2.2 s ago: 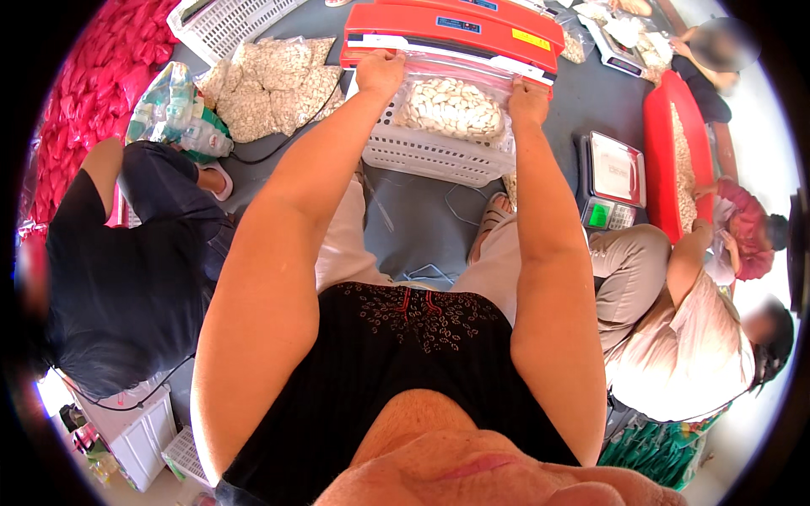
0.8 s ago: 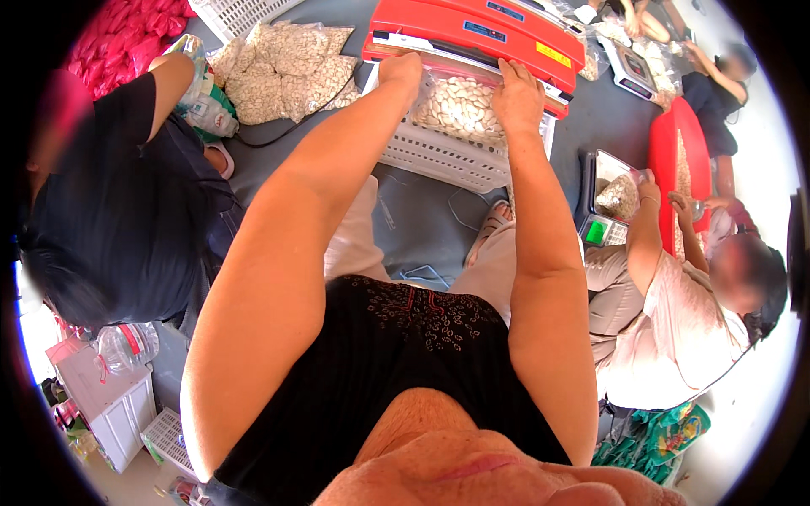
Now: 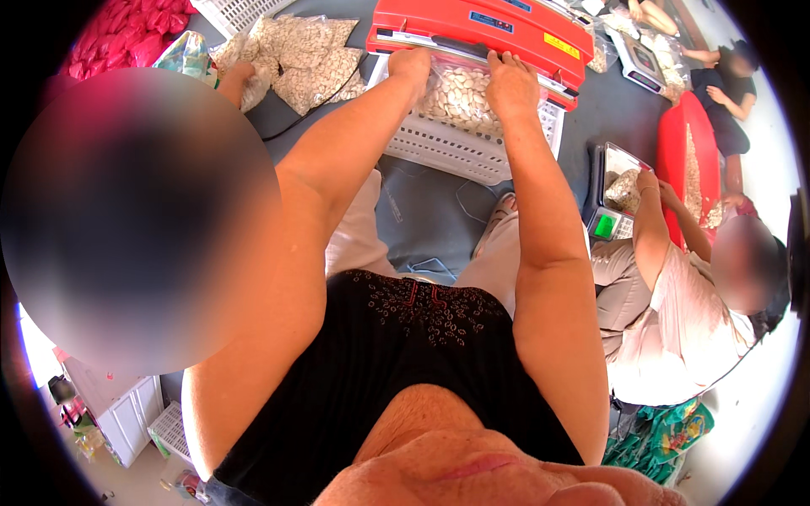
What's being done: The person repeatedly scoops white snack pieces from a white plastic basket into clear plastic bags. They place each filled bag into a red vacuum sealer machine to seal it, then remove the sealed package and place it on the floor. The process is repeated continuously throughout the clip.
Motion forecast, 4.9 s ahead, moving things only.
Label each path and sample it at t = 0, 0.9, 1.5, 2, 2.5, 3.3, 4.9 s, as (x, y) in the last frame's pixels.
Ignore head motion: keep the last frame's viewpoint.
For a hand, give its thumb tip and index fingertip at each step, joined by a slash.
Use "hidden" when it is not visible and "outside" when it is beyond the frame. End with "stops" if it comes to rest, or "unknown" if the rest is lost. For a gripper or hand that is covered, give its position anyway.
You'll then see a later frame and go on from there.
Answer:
clear bag of white snack pieces: (458, 96) (463, 99) (476, 104) (477, 102) (392, 78) hidden hidden
clear bag of white snack pieces: (538, 190) (538, 190) (538, 190) (538, 190) (538, 190) (534, 185) (504, 112)
left hand: (427, 53)/(426, 56) (440, 54)/(436, 54) (434, 58)/(433, 59) (449, 68)/(450, 62) outside (463, 30)/(457, 14) (520, 80)/(518, 67)
right hand: (498, 73)/(497, 53) (506, 67)/(506, 47) (539, 96)/(537, 95) (542, 103)/(537, 100) (581, 108)/(572, 118) (555, 179)/(557, 178) (522, 70)/(527, 82)

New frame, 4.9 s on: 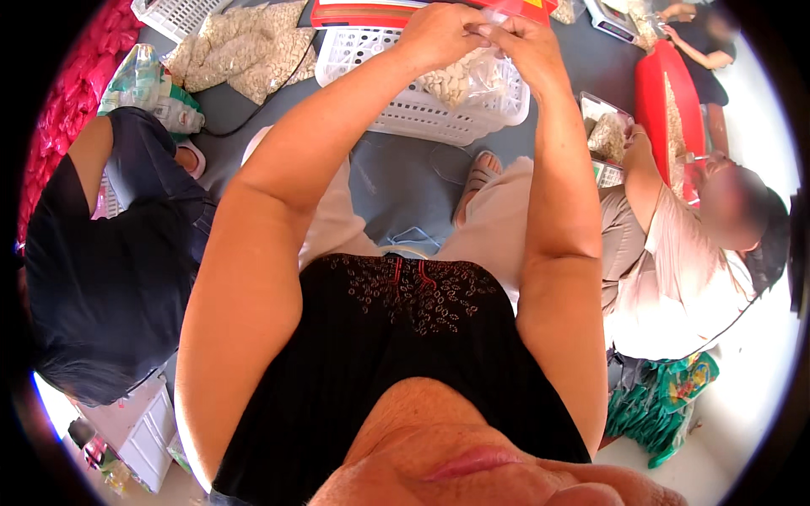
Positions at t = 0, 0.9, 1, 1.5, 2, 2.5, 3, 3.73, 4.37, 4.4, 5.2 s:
clear bag of white snack pieces: (466, 76) (457, 51) (456, 50) (458, 44) (439, 72) (438, 68) (437, 66) (425, 66) (425, 65) (426, 65) (431, 55)
left hand: (484, 41)/(481, 28) outside outside outside (387, 7)/(378, 10) (380, 8)/(367, 17) (384, 18)/(381, 22) (382, 18)/(378, 22) (394, 13)/(390, 18) (396, 13)/(392, 18) (389, 7)/(390, 15)
right hand: (485, 31)/(492, 42) (538, 47)/(534, 38) (540, 43)/(536, 38) (559, 37)/(553, 33) (510, 29)/(510, 34) (507, 35)/(517, 49) (520, 19)/(523, 22) (466, 32)/(462, 14) (471, 29)/(471, 11) (473, 28)/(475, 9) (500, 65)/(499, 64)

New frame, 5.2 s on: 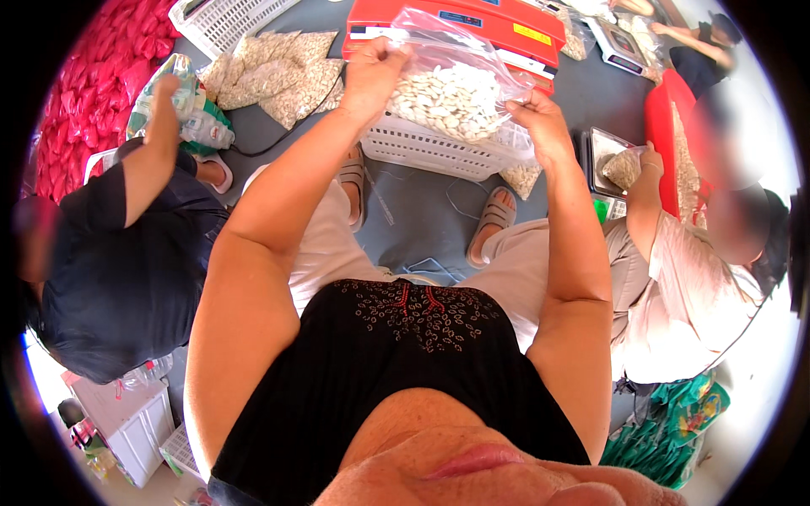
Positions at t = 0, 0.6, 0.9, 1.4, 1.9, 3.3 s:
clear bag of white snack pieces: (520, 180) (520, 180) (520, 180) (542, 168) (594, 136) (460, 104)
left hand: (410, 48)/(411, 56) (283, 3)/(275, 5) (337, 2)/(334, 1) (373, 3)/(374, 9) (439, 38)/(435, 38) (439, 50)/(442, 51)
right hand: (508, 103)/(508, 101) (569, 123)/(569, 128) (543, 150)/(548, 165) (567, 157)/(570, 161) (636, 104)/(638, 103) (511, 79)/(510, 92)

